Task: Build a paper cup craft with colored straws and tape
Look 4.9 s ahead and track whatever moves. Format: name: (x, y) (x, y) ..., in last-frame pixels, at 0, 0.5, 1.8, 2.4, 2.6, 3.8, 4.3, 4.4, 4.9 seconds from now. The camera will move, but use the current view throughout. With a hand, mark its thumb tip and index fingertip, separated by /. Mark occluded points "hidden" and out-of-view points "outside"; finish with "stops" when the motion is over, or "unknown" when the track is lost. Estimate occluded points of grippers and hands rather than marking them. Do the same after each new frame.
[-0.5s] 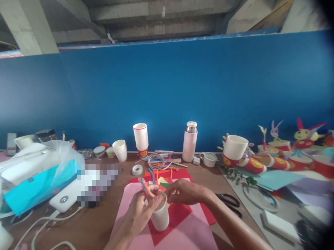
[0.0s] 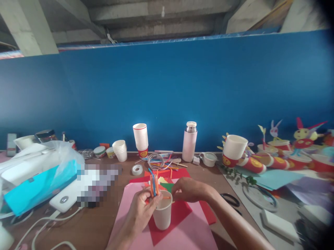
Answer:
white paper cup: (162, 211) (164, 213) (163, 216) (163, 213) (162, 210) (159, 204) (159, 204) (159, 205) (155, 209)
taped bundle of orange and blue straws: (154, 187) (158, 187) (164, 187) (170, 189) (173, 188) (173, 184) (171, 185) (171, 186) (162, 198)
left hand: (162, 194)/(164, 198) (167, 195)/(170, 197) (164, 226)/(152, 187) (164, 218)/(158, 185) (163, 214)/(156, 185) (163, 208)/(155, 188) stops
right hand: (176, 198)/(172, 201) (163, 202)/(157, 188) (159, 186)/(159, 194) (167, 193)/(162, 198) (167, 192)/(163, 192) (170, 190)/(168, 191) (168, 190)/(166, 193) (166, 193)/(165, 194) (158, 205)/(156, 205)

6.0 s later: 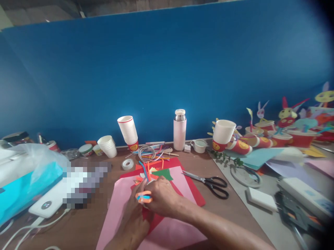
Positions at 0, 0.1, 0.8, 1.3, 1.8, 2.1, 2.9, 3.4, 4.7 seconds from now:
taped bundle of orange and blue straws: (145, 197) (145, 197) (154, 184) (155, 184) (152, 180) (144, 183) (146, 185) (146, 187) (145, 188)
right hand: (146, 200)/(147, 201) (146, 199)/(148, 200) (149, 193)/(145, 197) (149, 191)/(146, 192) (147, 191)/(143, 192) (141, 193)/(137, 193) (147, 190)/(142, 192) (145, 192)/(140, 193) (148, 187)/(144, 184)

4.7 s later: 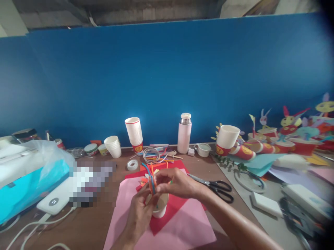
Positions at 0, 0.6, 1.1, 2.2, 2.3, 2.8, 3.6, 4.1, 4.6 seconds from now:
white paper cup: (160, 206) (160, 205) (162, 206) (159, 207) (159, 208) (163, 188) (166, 191) (162, 192) (164, 205)
taped bundle of orange and blue straws: (153, 187) (154, 184) (156, 185) (154, 186) (153, 186) (166, 167) (162, 174) (158, 172) (161, 181)
left hand: (161, 192)/(164, 185) (160, 193)/(165, 189) (161, 193)/(165, 190) (157, 190)/(161, 186) (158, 190)/(161, 186) (147, 188)/(149, 181) (144, 196)/(144, 202) (151, 189)/(151, 180) (160, 199)/(162, 181)
right hand: (158, 186)/(153, 183) (167, 187)/(169, 193) (170, 184)/(172, 188) (166, 183)/(168, 190) (165, 185)/(165, 191) (175, 170)/(176, 181) (178, 170)/(176, 178) (176, 173)/(174, 180) (182, 167)/(176, 166)

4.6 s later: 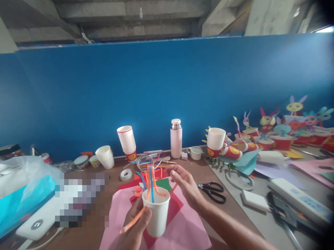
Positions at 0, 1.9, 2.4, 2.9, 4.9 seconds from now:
white paper cup: (156, 212) hidden hidden hidden (158, 228)
taped bundle of orange and blue straws: (152, 187) (169, 214) (166, 216) hidden (161, 209)
right hand: (172, 172)/(167, 171) (168, 221)/(163, 219) (164, 222)/(161, 220) (176, 201)/(168, 195) (159, 215)/(160, 222)

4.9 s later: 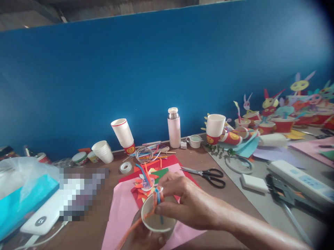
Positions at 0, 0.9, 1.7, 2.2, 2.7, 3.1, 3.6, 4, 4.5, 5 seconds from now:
white paper cup: (158, 219) (154, 207) (157, 196) (158, 195) (155, 202) (157, 201) (158, 198) (153, 198) stops
taped bundle of orange and blue straws: (159, 202) (155, 196) (157, 190) (157, 189) (151, 198) (156, 195) (156, 193) (150, 186) stops
left hand: (162, 230)/(159, 202) (153, 224)/(153, 199) (148, 199)/(149, 202) (148, 200)/(150, 195) (149, 204)/(144, 207) (145, 198)/(141, 207) (150, 201)/(149, 206) (143, 194)/(141, 201) (143, 192)/(140, 200) (143, 192)/(142, 198)
right hand: (156, 209)/(158, 215) (158, 231)/(149, 204) (163, 214)/(151, 182) (163, 214)/(151, 179) (160, 220)/(145, 185) (161, 219)/(150, 191) (164, 213)/(148, 179) (173, 199)/(161, 173) (170, 188)/(166, 191) (168, 186)/(162, 187)

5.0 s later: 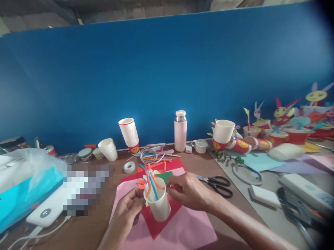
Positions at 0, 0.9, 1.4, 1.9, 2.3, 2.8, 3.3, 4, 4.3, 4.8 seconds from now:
white paper cup: (158, 202) (159, 199) (158, 181) (145, 183) (141, 150) (145, 144) (148, 138) (150, 138) (154, 140) (183, 159)
taped bundle of orange and blue straws: (153, 186) (155, 181) (159, 157) (142, 162) (135, 129) (136, 122) (138, 123) (137, 125) (143, 122) (187, 133)
left hand: (148, 194)/(147, 200) (149, 195)/(151, 193) (147, 193)/(151, 184) (143, 190)/(147, 182) (141, 156)/(145, 149) unknown
right hand: (173, 190)/(167, 190) (175, 187)/(173, 191) (174, 172)/(173, 177) (169, 167)/(165, 168) (178, 135)/(172, 138) (160, 160)/(156, 164) (161, 159)/(159, 163) (161, 156)/(162, 163) (174, 161)/(171, 164) (187, 132)/(183, 139)

